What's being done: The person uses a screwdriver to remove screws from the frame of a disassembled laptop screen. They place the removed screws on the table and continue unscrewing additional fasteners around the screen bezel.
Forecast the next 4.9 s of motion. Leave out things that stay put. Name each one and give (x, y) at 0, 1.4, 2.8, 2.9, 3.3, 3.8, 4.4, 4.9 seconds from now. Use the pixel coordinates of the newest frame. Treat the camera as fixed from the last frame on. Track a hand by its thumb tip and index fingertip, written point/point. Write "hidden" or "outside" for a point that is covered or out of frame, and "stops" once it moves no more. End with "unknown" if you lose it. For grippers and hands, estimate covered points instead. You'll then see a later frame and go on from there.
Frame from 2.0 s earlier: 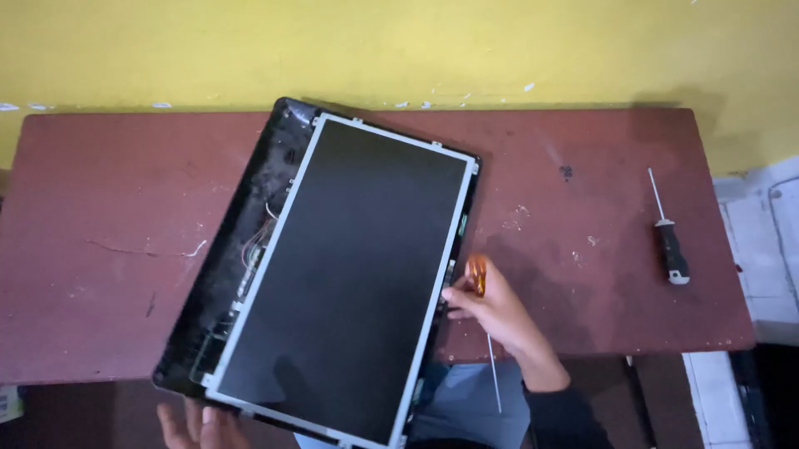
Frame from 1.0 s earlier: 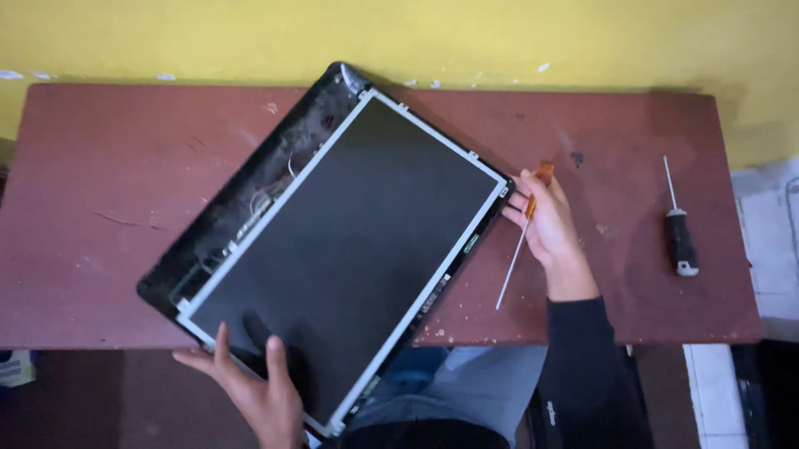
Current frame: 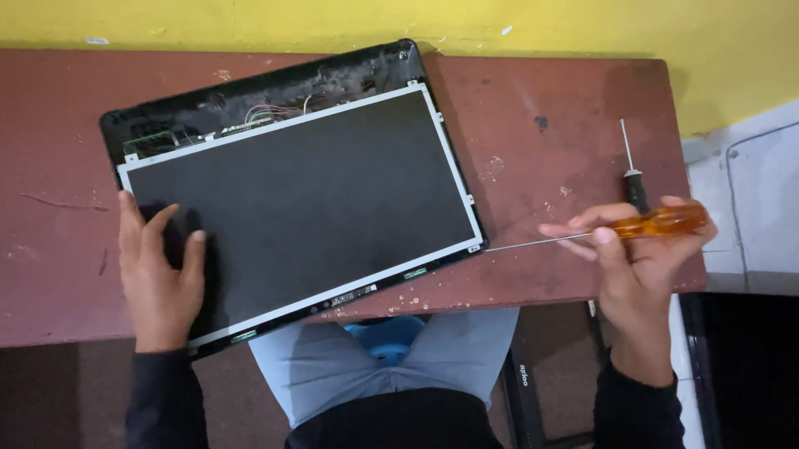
orange-handled screwdriver: (618, 229) (558, 216) (548, 235) (550, 239) (570, 258) (549, 266) (560, 253) (560, 232)
right hand: (597, 227)/(651, 206) (545, 232)/(586, 180) (581, 275)/(587, 220) (582, 263)/(583, 227) (579, 270)/(570, 256) (586, 286)/(554, 282) (600, 247)/(543, 251) (599, 239)/(581, 224)

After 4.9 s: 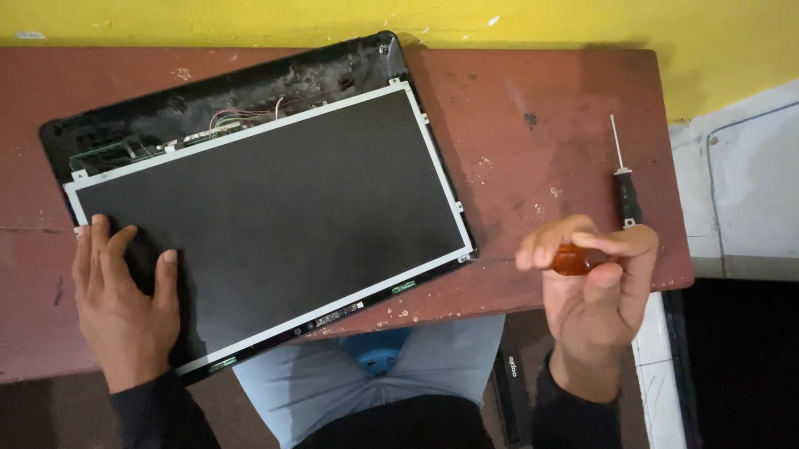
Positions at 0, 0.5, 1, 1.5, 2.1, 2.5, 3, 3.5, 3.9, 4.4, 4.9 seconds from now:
orange-handled screwdriver: (564, 259) (561, 274) (558, 257) (568, 259) (575, 256) (553, 256) (560, 266) (566, 270) (550, 271) stops
right hand: (608, 270)/(587, 251) (629, 310)/(573, 265) (595, 263)/(542, 237) (592, 264)/(587, 251) (613, 265)/(594, 245) (600, 263)/(554, 245) (590, 281)/(578, 255) (640, 271)/(598, 275) (598, 286)/(571, 264) (587, 288)/(577, 268) (600, 264)/(550, 258)

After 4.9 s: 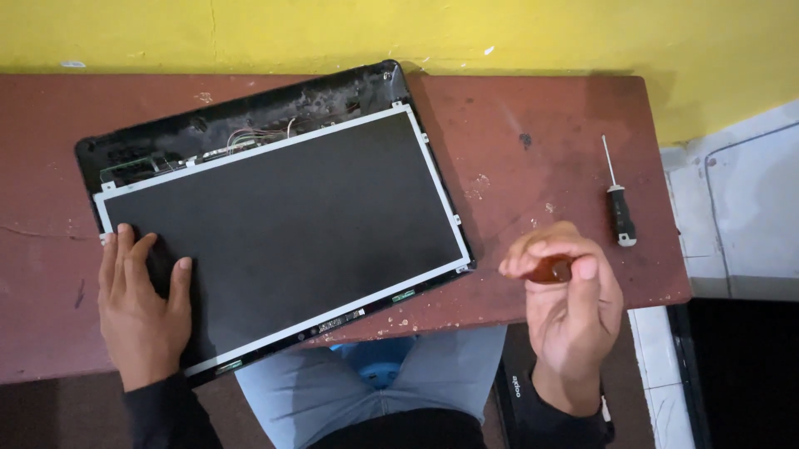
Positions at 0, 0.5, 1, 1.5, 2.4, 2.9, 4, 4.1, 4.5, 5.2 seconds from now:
orange-handled screwdriver: (541, 271) (519, 273) (539, 277) (549, 274) (533, 289) (537, 278) (540, 274) (534, 268) (545, 279) (570, 292)
right hand: (582, 263)/(536, 259) (556, 285)/(538, 261) (549, 289)/(560, 274) (592, 276)/(548, 235) (616, 329)/(528, 271) (578, 265)/(510, 286) (576, 281)/(536, 267) (581, 272)/(528, 262) (579, 292)/(555, 269) (651, 316)/(569, 281)

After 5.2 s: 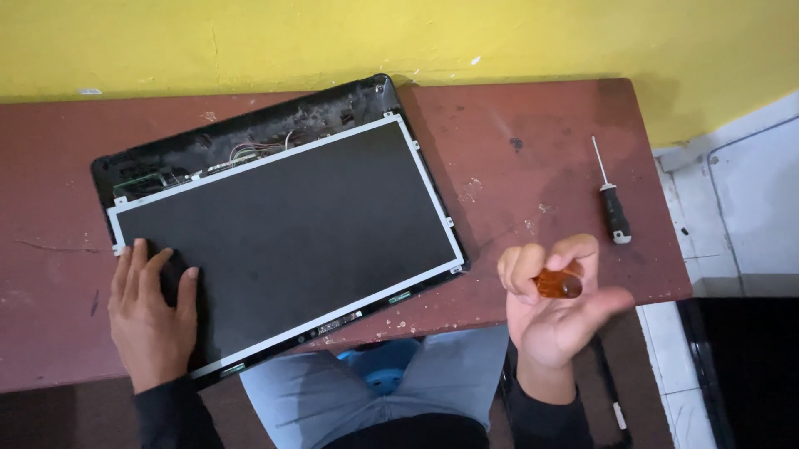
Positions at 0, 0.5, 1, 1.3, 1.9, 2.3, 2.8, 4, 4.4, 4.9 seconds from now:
orange-handled screwdriver: (549, 282) (552, 265) (544, 266) (543, 255) (551, 274) (629, 285) (600, 263) (594, 262) (585, 252) (582, 267)
left hand: (190, 272)/(167, 253) (326, 277)/(321, 263) (447, 271)/(448, 264) (448, 270)/(452, 265) (447, 262)/(453, 265) (445, 258)/(447, 266) (471, 199)/(470, 203) (466, 155)/(464, 132) (429, 284)/(415, 227) (422, 321)/(425, 265)
right hand: (626, 301)/(549, 272) (600, 275)/(560, 235) (561, 282)/(564, 260) (591, 261)/(554, 223) (567, 287)/(547, 269) (685, 316)/(699, 277) (643, 274)/(632, 269) (630, 273)/(641, 271) (606, 250)/(623, 251) (598, 257)/(626, 247)

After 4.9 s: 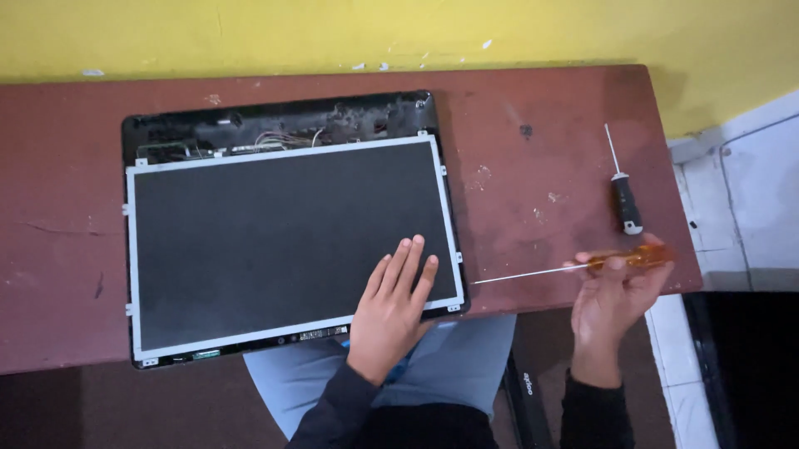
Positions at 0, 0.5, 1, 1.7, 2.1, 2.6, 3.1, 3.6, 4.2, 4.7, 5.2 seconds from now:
orange-handled screwdriver: (597, 263) (579, 243) (566, 242) (569, 247) (565, 249) (564, 249) (568, 251) (569, 255) (570, 256) (570, 251) (541, 258)
left hand: (430, 315)/(435, 258) (430, 316)/(431, 257) (426, 313)/(431, 257) (426, 315)/(431, 256) (419, 305)/(432, 258) (415, 281)/(439, 254) (480, 320)/(480, 320) (489, 346)/(466, 361) (459, 350)/(468, 369) (468, 301)/(430, 241) (466, 298)/(429, 243)
right hand: (614, 253)/(643, 242) (573, 233)/(628, 215) (560, 234)/(615, 215) (557, 245)/(616, 217) (553, 252)/(617, 229) (555, 253)/(618, 225) (563, 258)/(625, 230) (565, 261)/(624, 233) (560, 261)/(619, 227) (558, 261)/(626, 229) (507, 265)/(585, 228)

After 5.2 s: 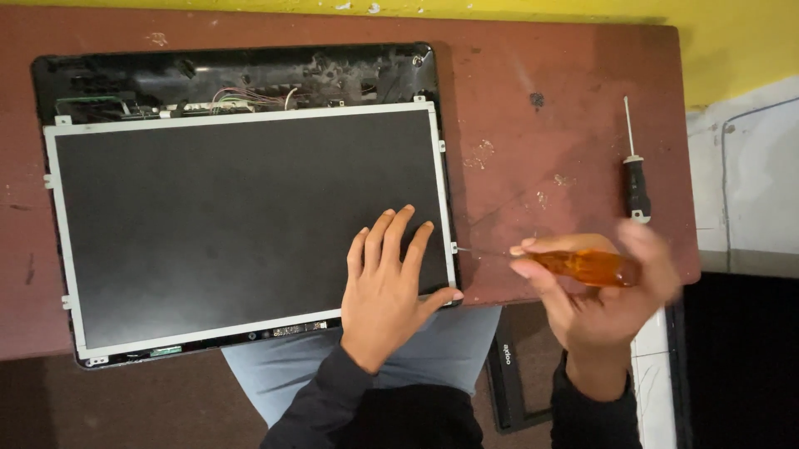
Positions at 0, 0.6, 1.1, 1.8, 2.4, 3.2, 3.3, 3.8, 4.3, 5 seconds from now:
orange-handled screwdriver: (564, 263) (559, 286) (559, 270) (553, 286) (564, 262) (519, 250) (510, 250) (557, 275) hidden hidden
left hand: (463, 290)/(425, 228) (463, 288)/(426, 227) (461, 287)/(426, 225) (462, 289)/(426, 228) (459, 294)/(427, 228) (462, 285)/(425, 222) (461, 285)/(426, 222) (445, 297)/(446, 247) (595, 303)/(625, 310) (590, 243)/(582, 255)
right hand: (518, 265)/(628, 236) (615, 317)/(577, 296) (635, 276)/(592, 296) (588, 294)/(530, 289) (623, 263)/(567, 255) (624, 279)/(586, 302) (624, 282)/(576, 308) (657, 327)/(552, 259) (602, 310)/(537, 259) (534, 266)/(500, 246)

